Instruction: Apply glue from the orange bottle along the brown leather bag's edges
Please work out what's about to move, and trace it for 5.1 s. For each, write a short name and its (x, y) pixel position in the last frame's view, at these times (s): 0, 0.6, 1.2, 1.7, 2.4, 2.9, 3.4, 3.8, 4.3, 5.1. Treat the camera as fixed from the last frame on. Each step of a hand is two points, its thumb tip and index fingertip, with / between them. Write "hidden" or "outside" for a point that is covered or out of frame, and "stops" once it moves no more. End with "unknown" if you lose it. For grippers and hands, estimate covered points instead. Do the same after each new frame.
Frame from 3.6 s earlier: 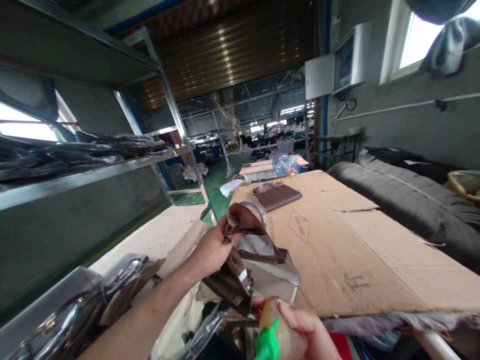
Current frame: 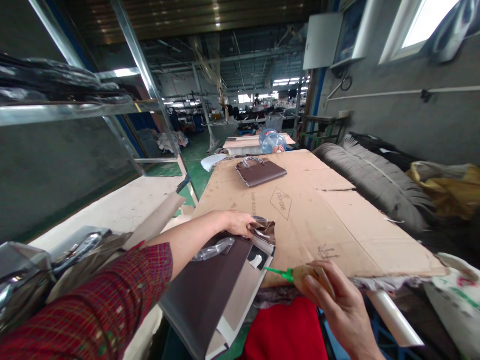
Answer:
orange glue bottle with green nozzle: (309, 281) (313, 270) (312, 277) (309, 280) (304, 303) (308, 297) (304, 301) (306, 298) (297, 319) (287, 340)
right hand: (310, 276)/(308, 271) (310, 268)/(309, 264) (310, 278)/(307, 272) (310, 279)/(306, 275) (303, 297)/(298, 290) (307, 303)/(302, 293) (306, 305)/(301, 294) (305, 304)/(299, 295) (300, 321)/(292, 310) (292, 335)/(286, 324)

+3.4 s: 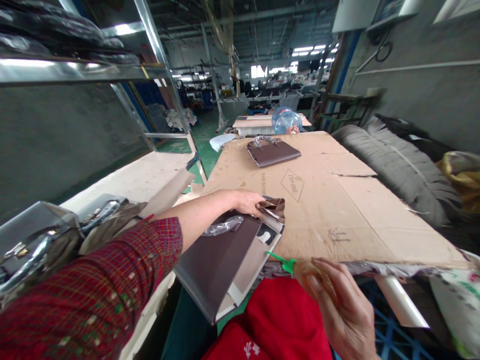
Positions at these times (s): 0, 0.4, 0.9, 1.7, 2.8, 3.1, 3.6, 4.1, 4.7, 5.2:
brown leather handbag: (228, 257) (228, 256) (228, 257) (229, 257) (216, 255) (211, 239) (232, 206) (245, 219) (248, 228) (248, 233)
orange glue bottle with green nozzle: (311, 276) (314, 273) (303, 290) (292, 306) (288, 308) (315, 292) (350, 281) (345, 271) (328, 263) (326, 257)
left hand: (264, 221)/(263, 217) (264, 222)/(262, 218) (263, 221)/(264, 219) (263, 221)/(264, 217) (247, 215)/(248, 208) (227, 202)/(227, 196) (243, 171)/(242, 152) (264, 188)/(256, 179) (264, 190)/(260, 184) (256, 199)/(256, 193)
right hand: (313, 279)/(309, 270) (312, 278)/(307, 270) (306, 292)/(299, 282) (297, 303)/(291, 293) (287, 297)/(283, 302) (317, 278)/(309, 266) (360, 293)/(341, 258) (335, 275)/(351, 247) (325, 267)/(328, 254) (323, 257)/(324, 247)

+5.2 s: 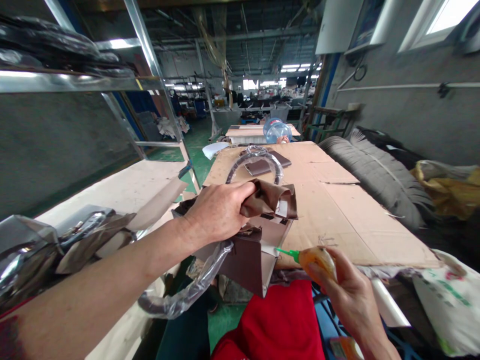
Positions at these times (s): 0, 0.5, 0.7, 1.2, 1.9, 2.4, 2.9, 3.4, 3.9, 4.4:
brown leather handbag: (241, 242) (241, 247) (240, 250) (240, 252) (240, 254) (239, 255) (239, 257) stops
orange glue bottle with green nozzle: (317, 263) (321, 262) (322, 267) (323, 269) (321, 271) (320, 278) (320, 285) (323, 283) (318, 298) (321, 298)
left hand: (248, 209)/(248, 202) (233, 222)/(239, 218) (231, 226)/(238, 223) (229, 232)/(235, 229) (224, 237)/(232, 236) (228, 236)/(232, 237) stops
right hand: (313, 263)/(314, 253) (316, 261)/(317, 251) (317, 261)/(317, 252) (317, 265)/(317, 256) (318, 266)/(317, 256) (317, 280)/(316, 268) (315, 288)/(315, 275) (319, 288)/(318, 274) (314, 298)/(314, 285) (314, 301)/(314, 288)

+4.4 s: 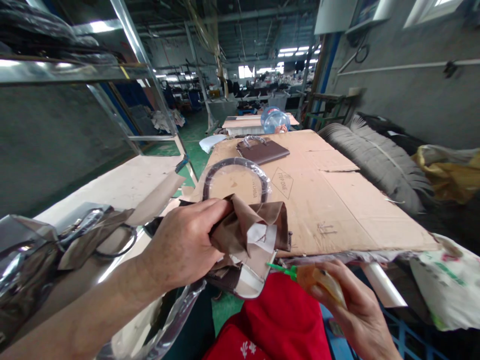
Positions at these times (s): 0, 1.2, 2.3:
brown leather handbag: (235, 249) (234, 251) (225, 268)
orange glue bottle with green nozzle: (318, 283) (312, 296) (320, 287)
left hand: (223, 228)/(227, 229) (218, 233)/(227, 230) (201, 264)/(215, 243)
right hand: (312, 286)/(311, 274) (309, 297)/(309, 284) (316, 282)/(315, 269)

